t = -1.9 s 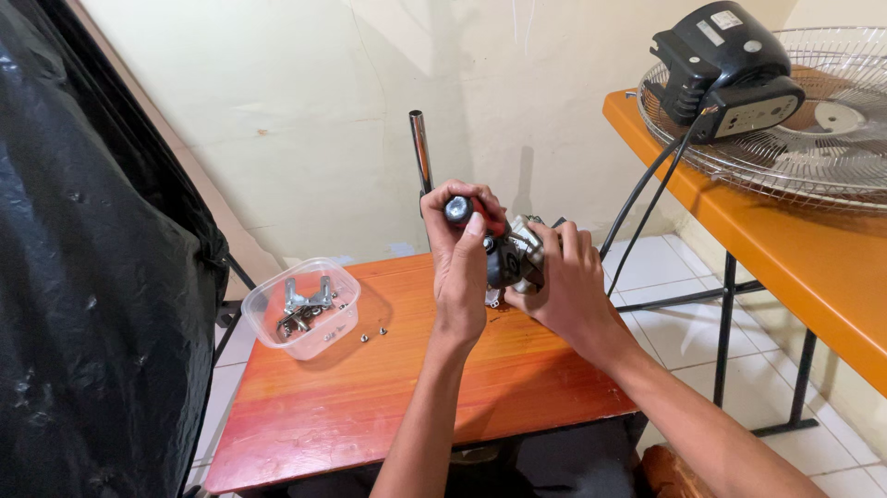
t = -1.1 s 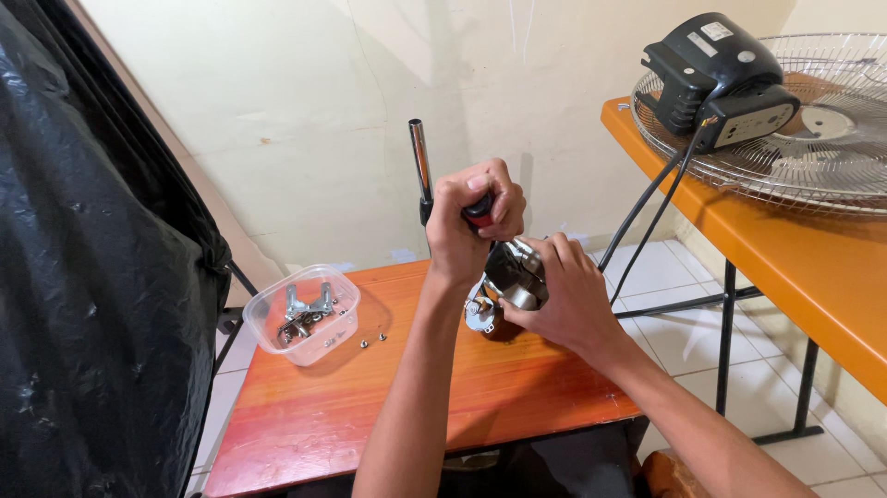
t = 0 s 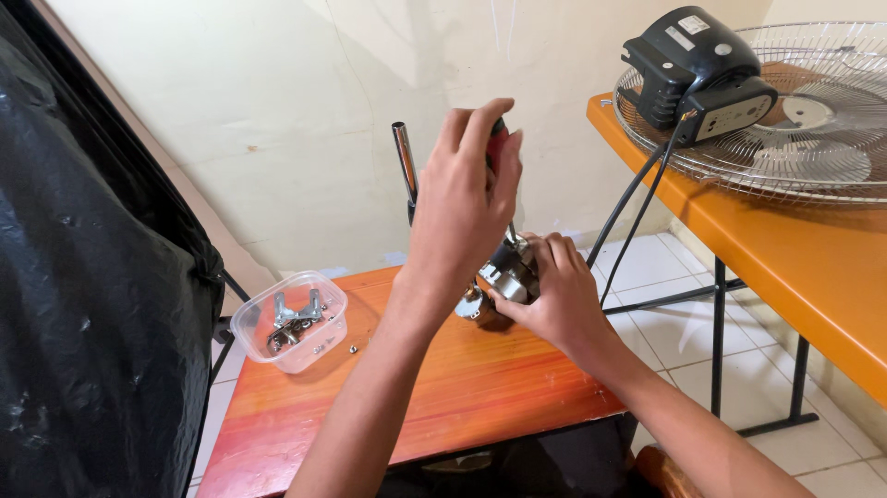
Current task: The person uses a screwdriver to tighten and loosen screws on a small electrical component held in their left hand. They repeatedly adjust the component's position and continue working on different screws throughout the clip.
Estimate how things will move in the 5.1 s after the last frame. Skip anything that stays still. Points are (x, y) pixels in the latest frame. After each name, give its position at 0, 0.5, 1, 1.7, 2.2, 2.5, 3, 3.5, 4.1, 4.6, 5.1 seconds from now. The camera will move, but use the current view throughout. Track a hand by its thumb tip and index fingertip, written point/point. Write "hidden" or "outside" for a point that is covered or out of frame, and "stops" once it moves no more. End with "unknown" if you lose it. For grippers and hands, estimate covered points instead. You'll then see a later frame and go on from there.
red and black screwdriver: (502, 173) (434, 217) (423, 240) (425, 235) (443, 233) (442, 231) (428, 235) (437, 235) stops
fan motor assembly with black gearbox: (506, 274) (481, 281) (482, 279) (484, 278) stops
left hand: (516, 133)/(509, 103) (442, 190)/(412, 179) (434, 234)/(418, 235) (428, 238)/(421, 235) (440, 247)/(448, 235) (438, 238)/(452, 232) (452, 238)/(414, 246) (456, 246)/(424, 248) (440, 247)/(432, 246) (450, 250)/(454, 241) (436, 238)/(440, 242)
right hand: (492, 295)/(524, 234) (489, 308)/(490, 241) (491, 309)/(496, 238) stops

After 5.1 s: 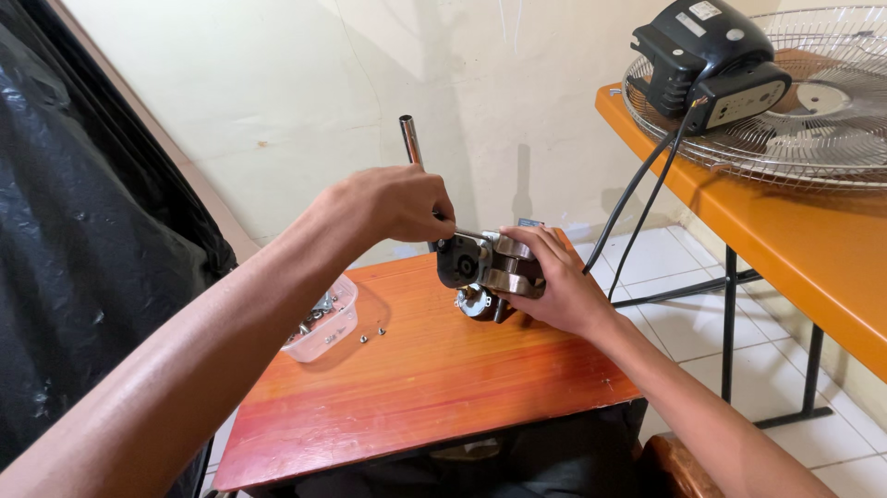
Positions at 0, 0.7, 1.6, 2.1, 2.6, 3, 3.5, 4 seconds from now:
red and black screwdriver: (441, 225) (444, 227) (424, 224) (432, 219) (437, 219) (441, 217) (435, 175) (404, 214)
left hand: (438, 227)/(442, 233) (435, 238)/(438, 234) (450, 224)/(415, 242) (438, 234)/(395, 231) (439, 231)/(401, 224) (445, 233)/(404, 218) (433, 190)/(409, 191) (456, 225)/(426, 220)

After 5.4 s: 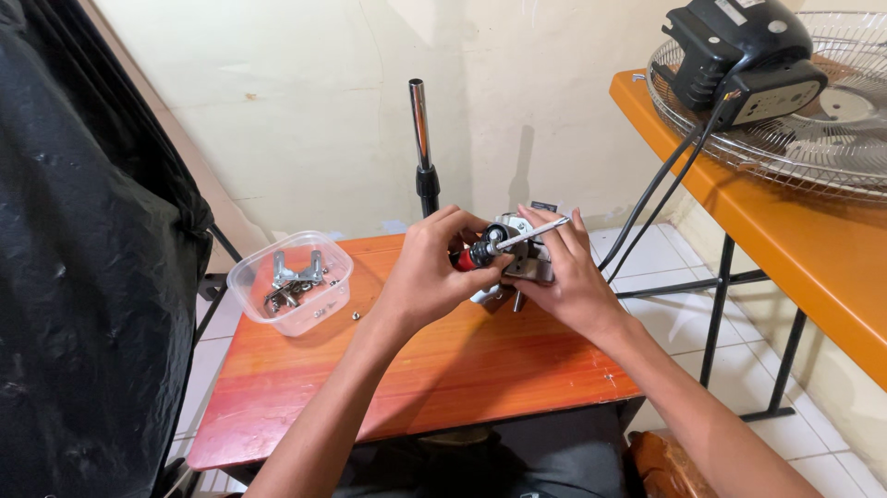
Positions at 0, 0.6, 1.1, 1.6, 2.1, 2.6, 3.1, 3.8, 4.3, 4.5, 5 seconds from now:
red and black screwdriver: (485, 250) (475, 240) (472, 288) (458, 268) (468, 213) (450, 224) (448, 231) (388, 285) (401, 270) (413, 284) (421, 295)
fan motor assembly with black gearbox: (518, 253) (514, 255) (517, 255) (518, 252) (519, 247) (512, 245) (504, 241) (508, 244) stops
left hand: (505, 263)/(487, 235) (493, 263)/(490, 220) (500, 298)/(479, 254) (478, 268)/(471, 260) (474, 215)/(489, 199) (480, 225)/(489, 195) (465, 245)/(481, 199) (373, 299)/(369, 301) (407, 277)/(401, 273) (416, 290)/(407, 290) (428, 299)/(417, 302)
right hand: (508, 283)/(519, 208) (503, 285)/(503, 221) (515, 285)/(510, 217) (520, 286)/(535, 204) (509, 280)/(547, 191) (507, 282)/(502, 211) (490, 259)/(490, 211) (503, 261)/(500, 212) stops

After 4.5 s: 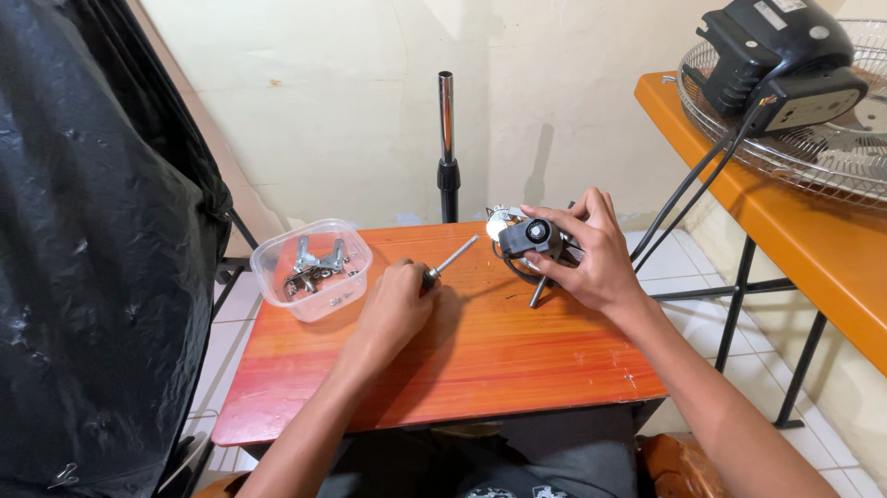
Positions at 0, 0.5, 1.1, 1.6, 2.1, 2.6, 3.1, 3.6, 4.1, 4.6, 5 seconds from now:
red and black screwdriver: (430, 278) (438, 290) (445, 275) (485, 268) (493, 264) (494, 262) (495, 259) (494, 253) (490, 249) stops
left hand: (433, 285)/(423, 284) (444, 294)/(433, 296) (487, 278)/(478, 281) (525, 268)/(517, 271) (533, 266)/(534, 264) (534, 260)/(528, 273) (527, 262)/(519, 271) (516, 262)/(522, 256) (512, 256)/(510, 251) (519, 255)/(511, 260) (521, 255)/(509, 253)
right hand: (525, 261)/(526, 209) (526, 260)/(522, 213) (524, 259)/(548, 226) (531, 267)/(536, 222) (530, 266)/(537, 222) (529, 269)/(537, 222) (534, 272)/(532, 217) (551, 283)/(532, 219) (523, 303)/(531, 216) (548, 258)/(544, 217) (554, 249)/(550, 214)

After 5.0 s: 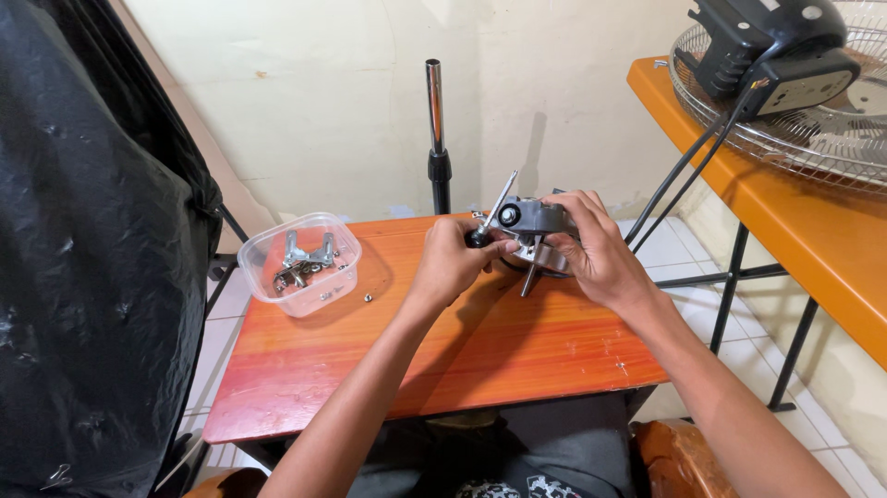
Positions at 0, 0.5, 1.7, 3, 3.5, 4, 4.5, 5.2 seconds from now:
red and black screwdriver: (478, 237) (470, 245) (450, 279) (410, 239) (377, 283) (403, 280) (473, 288) (475, 279)
left hand: (512, 247)/(501, 244) (512, 245)/(507, 250) (449, 290)/(453, 271) (408, 257)/(404, 229) (372, 288)/(372, 284) (420, 282)/(415, 283) (491, 301)/(509, 277) (492, 292)/(492, 239)

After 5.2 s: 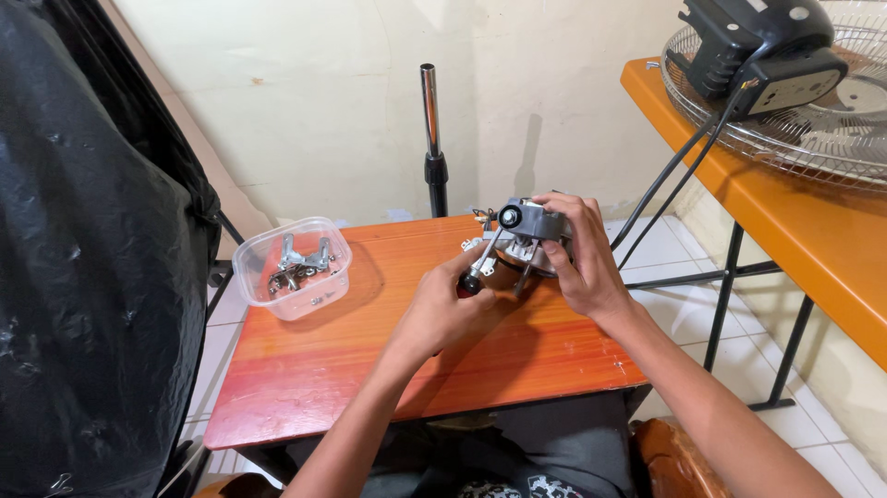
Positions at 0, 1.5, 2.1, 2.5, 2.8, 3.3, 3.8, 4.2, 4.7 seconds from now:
red and black screwdriver: (471, 281) (477, 225) (471, 226) (467, 226) (465, 227) (469, 231) (472, 245) stops
left hand: (489, 293)/(488, 240) (497, 229)/(498, 215) (495, 226)/(493, 217) (491, 224)/(491, 216) (492, 225)/(491, 219) (503, 236)/(494, 227) (501, 256)/(504, 242) (502, 253)/(507, 239) (506, 261)/(509, 246)
right hand: (542, 238)/(543, 210) (534, 255)/(535, 212) (546, 275)/(527, 224) (547, 268)/(525, 223) (537, 270)/(522, 216) (529, 251)/(521, 213) (530, 259)/(520, 217) (528, 275)/(527, 224) (542, 259)/(526, 217)

